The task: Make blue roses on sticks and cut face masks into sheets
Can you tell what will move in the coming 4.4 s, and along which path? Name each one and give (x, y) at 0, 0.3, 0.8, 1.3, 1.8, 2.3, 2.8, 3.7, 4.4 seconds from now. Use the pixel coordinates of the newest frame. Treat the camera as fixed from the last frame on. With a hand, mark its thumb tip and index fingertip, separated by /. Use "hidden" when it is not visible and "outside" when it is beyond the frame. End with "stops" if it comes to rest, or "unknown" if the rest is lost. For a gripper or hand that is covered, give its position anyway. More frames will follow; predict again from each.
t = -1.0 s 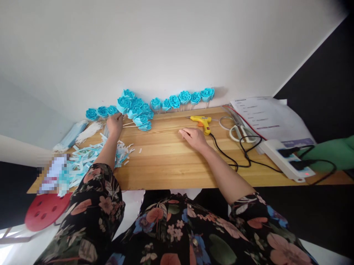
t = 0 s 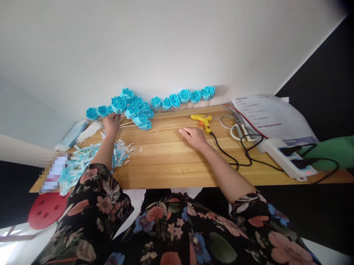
left hand: (118, 116)/(120, 119) (121, 115)/(123, 118) (119, 118)/(122, 120) (123, 114)/(123, 119) (121, 114)/(121, 118) (120, 114)/(120, 114) (121, 116)/(122, 115) (119, 116)/(118, 115) (170, 142)/(174, 139)
right hand: (179, 130)/(183, 138) (180, 131)/(184, 138) (180, 131)/(184, 138) (180, 130)/(184, 138) (179, 131)/(184, 138) (179, 131)/(183, 138) (179, 131)/(183, 138) (179, 131)/(182, 138) (192, 124)/(192, 128)

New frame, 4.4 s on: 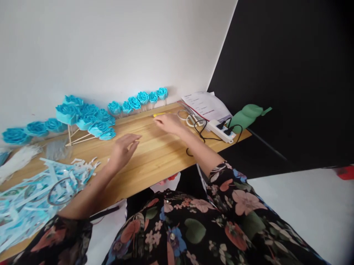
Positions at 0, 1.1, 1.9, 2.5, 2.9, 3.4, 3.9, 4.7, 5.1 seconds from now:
yellow hot glue gun: (157, 116) (177, 115) (183, 116) stops
left hand: (138, 142)/(142, 139) (149, 155)/(152, 156) (150, 155)/(153, 156) (150, 154)/(153, 157) (150, 154)/(153, 156) (138, 130)/(142, 123) (132, 119)/(134, 116) (131, 120)/(132, 115) (129, 121)/(124, 115)
right hand: (156, 122)/(157, 125) (178, 121)/(180, 114) (151, 119)/(153, 119) (138, 105)/(142, 110) (136, 115)/(138, 117) (132, 116)/(134, 118) (135, 115)/(132, 115) stops

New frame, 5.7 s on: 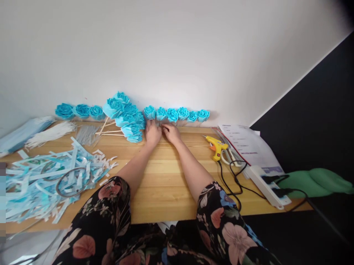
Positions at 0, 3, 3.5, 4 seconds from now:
right hand: (164, 128)/(160, 124) (88, 168)/(93, 151) (92, 170)/(92, 152) (141, 153)/(136, 148)

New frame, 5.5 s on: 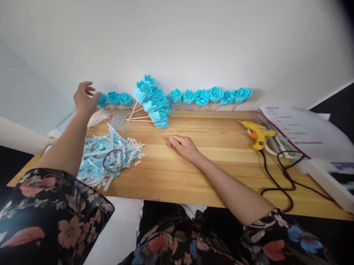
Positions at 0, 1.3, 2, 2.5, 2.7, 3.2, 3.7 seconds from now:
left hand: (99, 95)/(92, 84) (103, 102)/(87, 90) (117, 102)/(111, 87) (113, 99)/(103, 87) (114, 101)/(105, 86) (129, 103)/(124, 93) (124, 100)/(120, 91)

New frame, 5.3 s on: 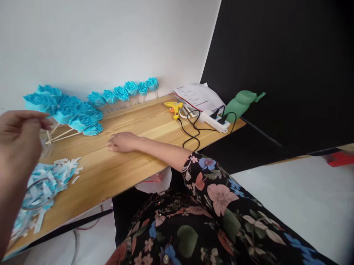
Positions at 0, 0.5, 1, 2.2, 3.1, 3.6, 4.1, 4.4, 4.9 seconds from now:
yellow hot glue gun: (175, 107) (175, 107) (175, 107) (169, 106) (170, 104) (169, 103) (177, 105) stops
right hand: (109, 148)/(109, 148) (175, 121)/(174, 112) (185, 118)/(182, 116) (170, 111)/(169, 111) (169, 112)/(168, 111) (172, 111)/(169, 108) (165, 115)/(164, 117) (161, 134)/(163, 136) (180, 159)/(177, 162)

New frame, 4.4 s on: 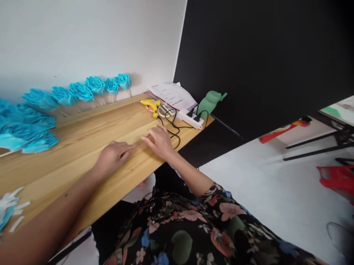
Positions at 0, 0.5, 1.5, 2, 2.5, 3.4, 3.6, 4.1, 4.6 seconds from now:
left hand: (130, 149)/(136, 149) (130, 150)/(135, 149) (132, 147)/(136, 148) (132, 144)/(138, 145) (129, 144)/(134, 144) (129, 145)/(124, 154) (129, 144)/(127, 152) stops
right hand: (141, 137)/(143, 139) (164, 162)/(161, 164) (161, 173)/(159, 175) (156, 143)/(164, 153) (156, 142)/(163, 153) (151, 151)/(156, 156) (151, 152)/(155, 157) (151, 158)/(157, 162) (153, 157)/(159, 161)

